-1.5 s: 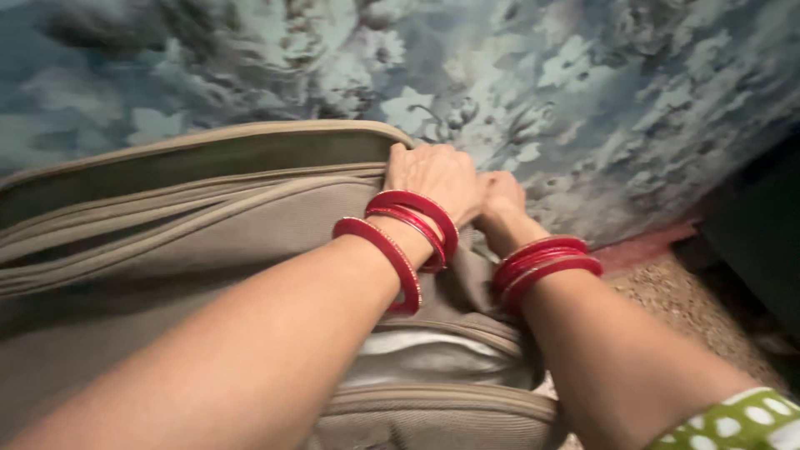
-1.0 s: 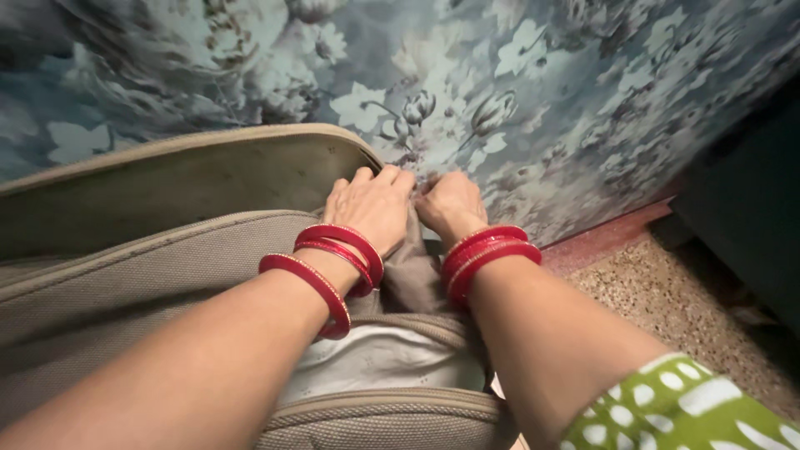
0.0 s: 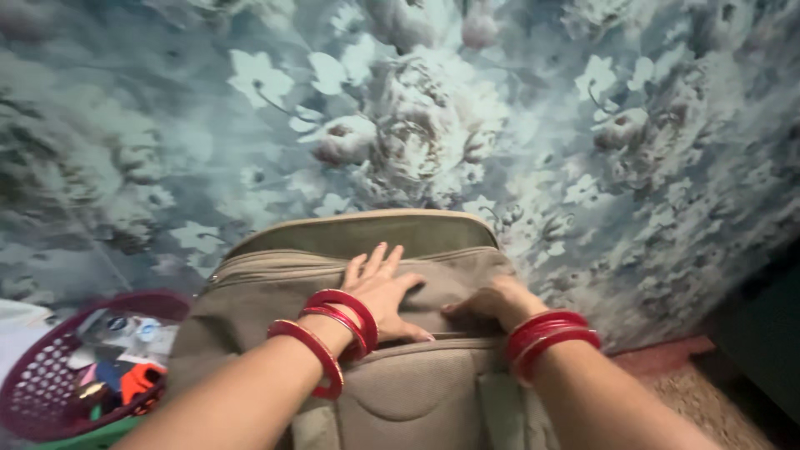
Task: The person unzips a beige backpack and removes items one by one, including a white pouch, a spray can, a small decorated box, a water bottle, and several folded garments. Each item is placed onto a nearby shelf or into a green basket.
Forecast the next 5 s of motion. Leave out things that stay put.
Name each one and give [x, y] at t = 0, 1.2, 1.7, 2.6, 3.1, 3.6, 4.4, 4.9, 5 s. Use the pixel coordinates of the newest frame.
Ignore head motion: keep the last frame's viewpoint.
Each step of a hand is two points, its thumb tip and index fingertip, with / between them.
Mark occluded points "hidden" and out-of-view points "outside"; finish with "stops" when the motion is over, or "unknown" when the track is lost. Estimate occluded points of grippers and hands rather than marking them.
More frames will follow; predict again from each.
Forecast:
beige zippered bag: [362, 344] [227, 371] [277, 330] [340, 349] [371, 340] [417, 329] [428, 331] [471, 348] [471, 352]
left hand: [428, 345]/[422, 280] outside outside [186, 265]/[114, 243] [202, 248]/[183, 235] [285, 223]/[264, 233] [326, 246]/[331, 237] [418, 324]/[391, 267] [428, 343]/[397, 282]
right hand: [448, 310]/[474, 305] outside [86, 349]/[55, 246] [263, 274]/[286, 228] [341, 254]/[334, 249] [441, 251]/[432, 239] [407, 259]/[374, 218] [441, 319]/[460, 278] [432, 333]/[457, 284]

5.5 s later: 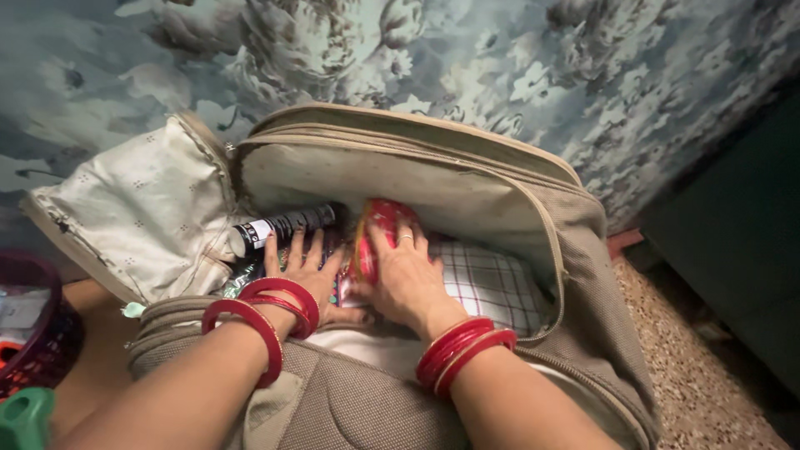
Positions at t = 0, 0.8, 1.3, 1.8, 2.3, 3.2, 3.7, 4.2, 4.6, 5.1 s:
beige zippered bag: [388, 294] [374, 292] [373, 297] [366, 274] stops
black spray can: [285, 228] [285, 228] [285, 228] [285, 228] [285, 228] [274, 204] outside outside outside outside
green plastic basket: [22, 423] [22, 423] [22, 423] [22, 423] [22, 423] [22, 423] [22, 423] outside outside outside
red pouch with white dots: [381, 238] [395, 252] [395, 252] [392, 247] [393, 244] [400, 236] stops
left hand: [367, 325]/[341, 243] [330, 416]/[352, 271] [339, 376]/[348, 342] [364, 283]/[343, 217] [364, 299]/[347, 244] [280, 218]/[249, 217] outside outside outside outside
right hand: [350, 298]/[371, 217] [408, 349]/[391, 283] [347, 395]/[381, 402] [380, 279]/[424, 229] [385, 286]/[433, 237] [281, 202]/[319, 182] outside outside/[109, 431] [10, 370]/outside outside

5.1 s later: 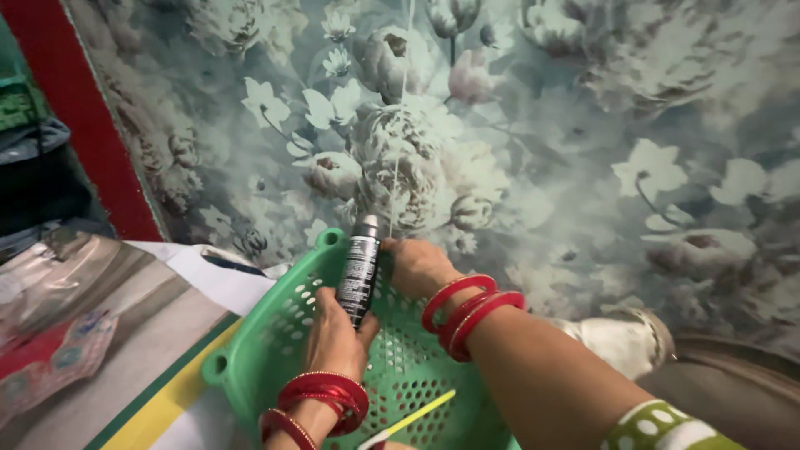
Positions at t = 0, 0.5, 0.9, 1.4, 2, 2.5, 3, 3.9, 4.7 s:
black spray can: [359, 271] [363, 311] [361, 345] [358, 350] [355, 356] stops
embroidered blue and red clutch: outside outside outside outside outside outside [686, 424] [462, 304] [441, 340]
left hand: [371, 317]/[339, 300] [365, 352]/[344, 329] [339, 343]/[333, 357] [392, 320]/[379, 293] [650, 391]/[648, 360] outside [647, 391]/[627, 397] [413, 300]/[408, 312] [439, 319]/[418, 296]
right hand: [398, 273]/[382, 246] [403, 267]/[395, 250] [386, 410]/[382, 349] [416, 348]/[418, 308] [672, 401]/[670, 391] outside [732, 391]/[700, 413] [474, 328]/[491, 273] [450, 357]/[456, 331]

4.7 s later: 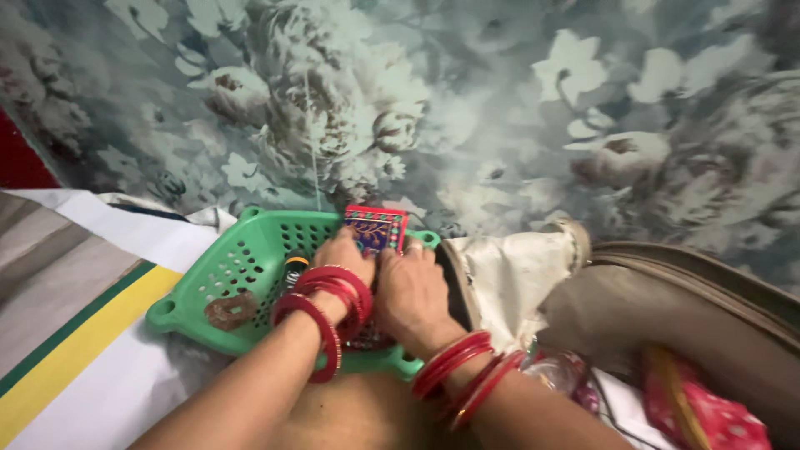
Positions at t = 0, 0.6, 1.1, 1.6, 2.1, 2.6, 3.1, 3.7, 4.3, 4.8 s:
small clear bottle: [526, 366] [526, 366] [526, 366] [526, 366] [526, 366] hidden hidden hidden [576, 241] [322, 213]
water bottle with red cap: [554, 374] [554, 374] [554, 374] [554, 374] [565, 368] [559, 360] [521, 355] [536, 364] [555, 376] [555, 376]
left hand: [373, 251]/[352, 230] [571, 326]/[571, 307] [544, 378]/[533, 348] [564, 313]/[548, 300] [550, 374]/[537, 350] [536, 358]/[502, 320] [510, 351]/[476, 336] [521, 369]/[507, 350] [568, 247]/[561, 207] [333, 216]/[314, 185]
right hand: [378, 284]/[385, 259] [598, 341]/[602, 322] [587, 375]/[583, 361] [578, 333]/[598, 329] [563, 378]/[564, 359] [553, 372]/[563, 346] [524, 360]/[537, 342] [527, 387]/[531, 373] [578, 213]/[566, 224] [345, 252]/[351, 214]

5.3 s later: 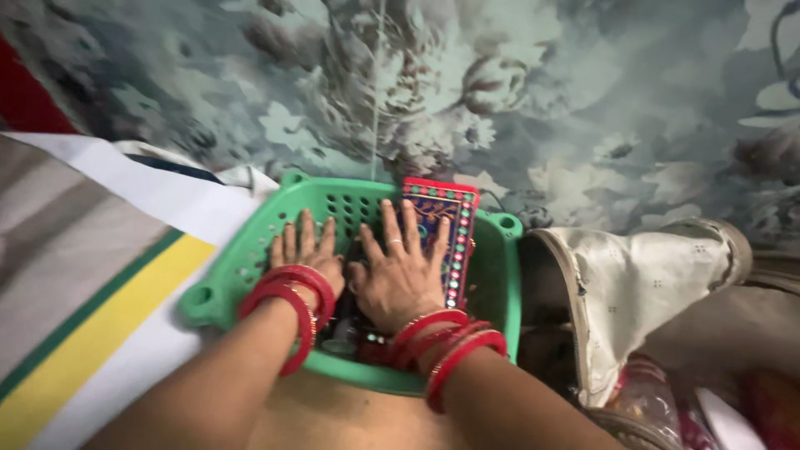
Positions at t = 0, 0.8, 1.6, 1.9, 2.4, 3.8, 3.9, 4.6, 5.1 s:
small clear bottle: [361, 227] [315, 274] stops
water bottle with red cap: [644, 397] hidden [660, 391] [630, 382] [695, 363] [385, 127] [374, 137] [336, 164] [333, 173]
left hand: [338, 258]/[328, 217] [515, 208]/[526, 175] [649, 386]/[620, 351] [618, 401]/[590, 359] [690, 396]/[672, 357] [406, 163]/[363, 113] [395, 165]/[350, 126] [352, 189]/[313, 144] [350, 206]/[306, 176]
right hand: [355, 265]/[368, 223] [516, 244]/[525, 197] [661, 407]/[670, 369] [642, 402]/[642, 368] [695, 333]/[732, 346] [385, 143]/[428, 98] [379, 162]/[414, 115] [351, 202]/[370, 186] [346, 229]/[362, 189]

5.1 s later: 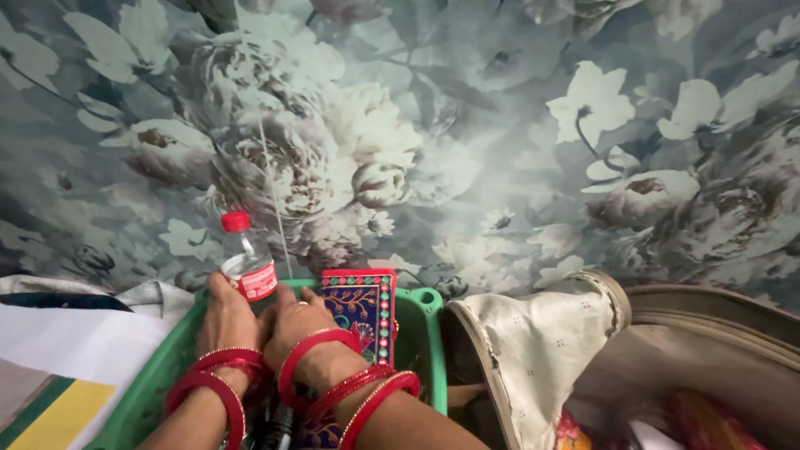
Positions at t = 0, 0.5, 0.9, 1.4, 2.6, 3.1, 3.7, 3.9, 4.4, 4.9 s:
water bottle with red cap: [252, 278] [270, 274] [260, 244] [166, 429] outside outside outside outside outside outside
red pouch with white dots: [712, 423] [712, 423] [712, 423] [712, 423] [712, 423] [712, 423] [712, 423] [712, 423] [712, 423] [679, 426]
left hand: [277, 306]/[225, 284] [286, 287]/[238, 239] [287, 266]/[211, 208] outside outside outside outside outside [474, 315]/[476, 285] outside/[669, 419]
right hand: [273, 334]/[286, 287] [281, 310]/[307, 248] [257, 283]/[299, 201] outside/[195, 419] outside outside outside outside [526, 346]/[502, 317] outside/[741, 436]

